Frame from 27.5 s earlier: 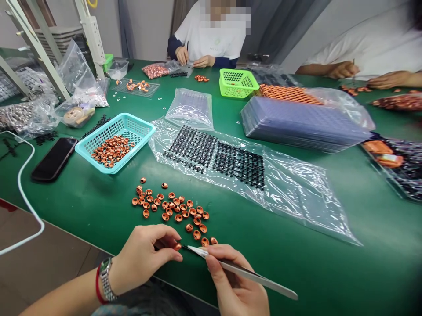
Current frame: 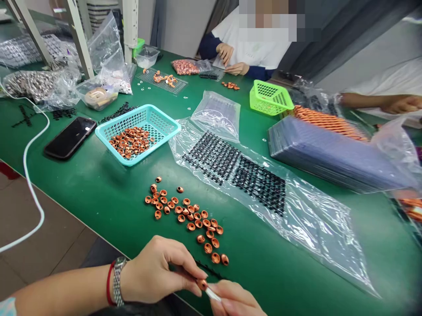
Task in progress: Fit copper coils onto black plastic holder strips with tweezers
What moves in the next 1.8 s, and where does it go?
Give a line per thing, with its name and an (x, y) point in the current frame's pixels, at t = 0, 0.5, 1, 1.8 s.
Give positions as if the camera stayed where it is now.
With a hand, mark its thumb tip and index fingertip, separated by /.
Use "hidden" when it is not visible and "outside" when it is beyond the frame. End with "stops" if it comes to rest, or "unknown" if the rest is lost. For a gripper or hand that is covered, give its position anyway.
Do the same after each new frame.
metal tweezers with white tips: hidden hidden (249, 289) (236, 276)
left hand: (210, 299)/(211, 283) (149, 165)/(154, 157) (148, 194)/(149, 197) (181, 256)/(184, 260)

